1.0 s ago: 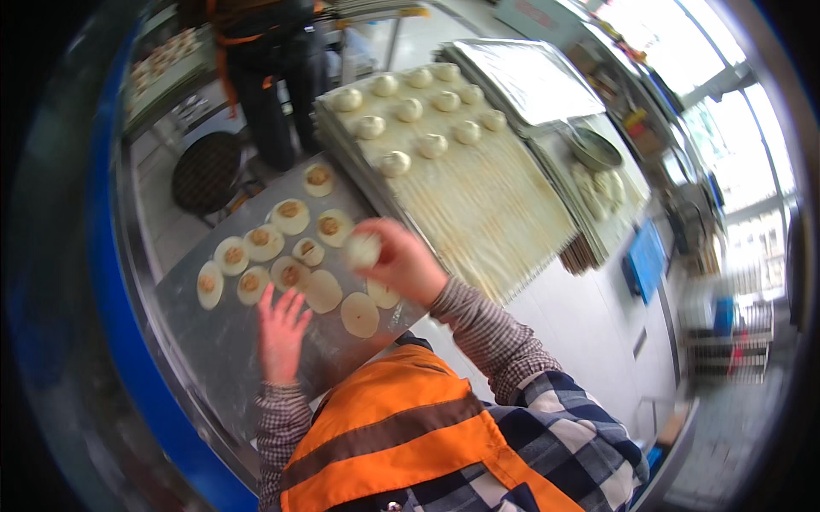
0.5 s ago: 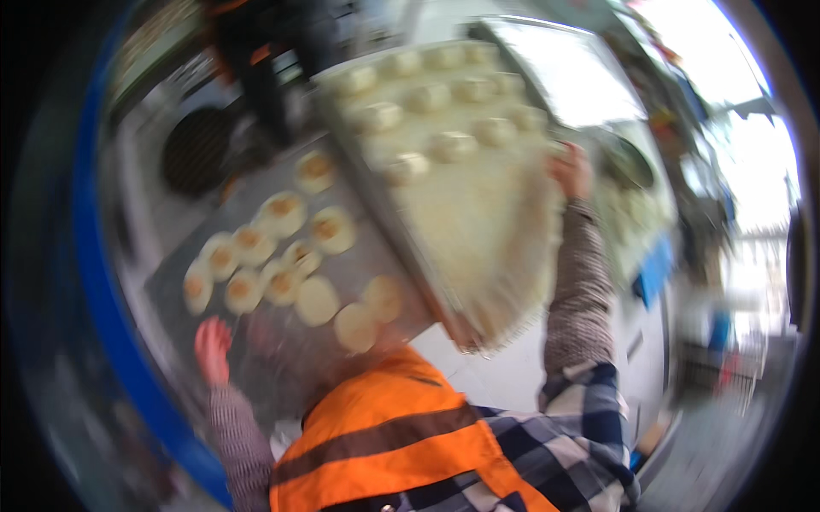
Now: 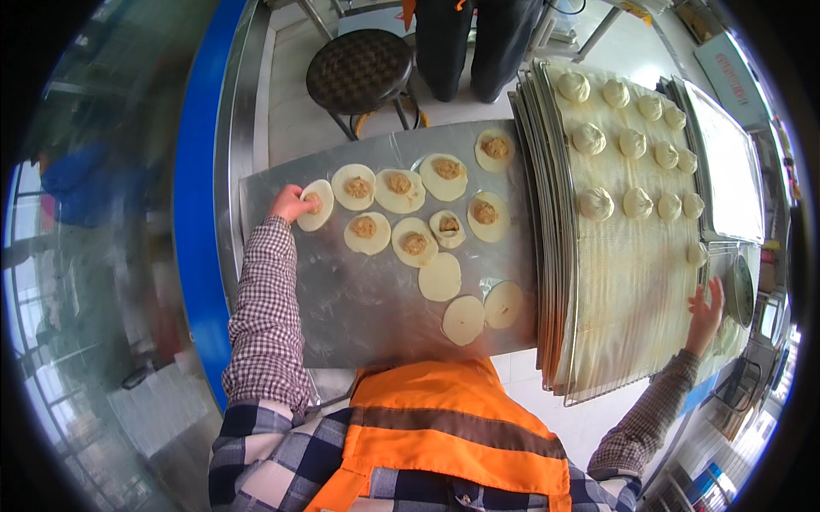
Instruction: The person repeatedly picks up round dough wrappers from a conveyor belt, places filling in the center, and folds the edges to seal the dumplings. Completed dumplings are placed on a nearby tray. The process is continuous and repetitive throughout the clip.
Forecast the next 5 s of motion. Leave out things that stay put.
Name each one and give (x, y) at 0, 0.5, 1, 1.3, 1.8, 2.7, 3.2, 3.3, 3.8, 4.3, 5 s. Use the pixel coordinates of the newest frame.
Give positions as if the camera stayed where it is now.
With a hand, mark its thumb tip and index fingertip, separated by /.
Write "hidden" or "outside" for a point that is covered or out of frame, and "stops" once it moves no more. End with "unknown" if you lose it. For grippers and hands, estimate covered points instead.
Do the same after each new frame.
dough wrapper with filling: (315, 205) (320, 242) (278, 304) (283, 306) (296, 297) (299, 308) (297, 296) (295, 298) (296, 292) (294, 281) (298, 275)
left hand: (319, 207)/(305, 196) (321, 241)/(327, 224) (285, 296)/(295, 281) (296, 300)/(308, 283) (302, 297)/(315, 278) (308, 309)/(319, 291) (306, 298)/(314, 283) (303, 298)/(311, 283) (308, 292)/(318, 282) (299, 272)/(312, 267) (300, 257)/(311, 250)
right hand: (699, 289)/(712, 277) (404, 274)/(404, 257) (281, 290)/(284, 283) (281, 297)/(283, 286) (298, 293)/(300, 283) (306, 303)/(308, 294) (303, 296)/(305, 286) (300, 296)/(303, 285) (297, 290)/(300, 281) (298, 280)/(300, 274) (300, 265)/(302, 263)

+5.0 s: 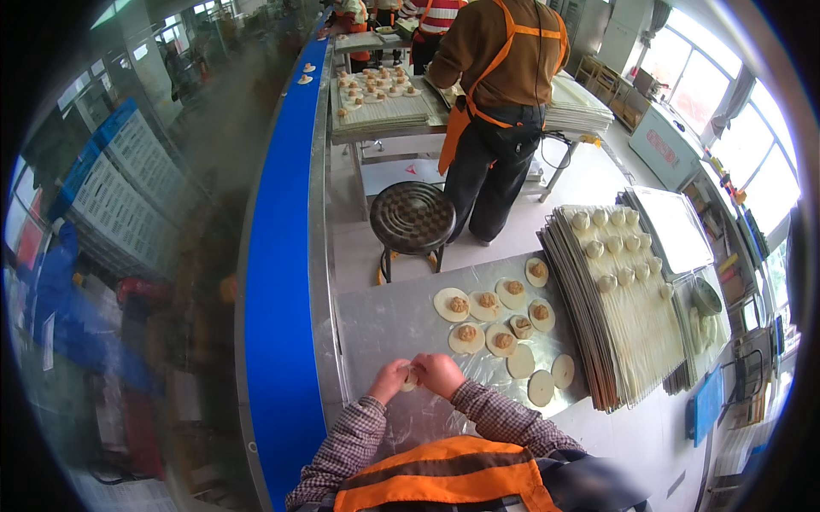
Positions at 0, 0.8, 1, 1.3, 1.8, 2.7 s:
dough wrapper with filling: (407, 378) (398, 355) (391, 352) (383, 349) (380, 349) (388, 358)
left hand: (404, 364)/(410, 359) (380, 333)/(402, 347) (373, 328)/(399, 340) (368, 324)/(391, 336) (377, 325)/(390, 334) (376, 337)/(392, 345)
right hand: (416, 366)/(416, 365) (409, 357)/(407, 349) (404, 349)/(402, 341) (400, 344)/(397, 337) (396, 344)/(394, 338) (399, 365)/(392, 356)

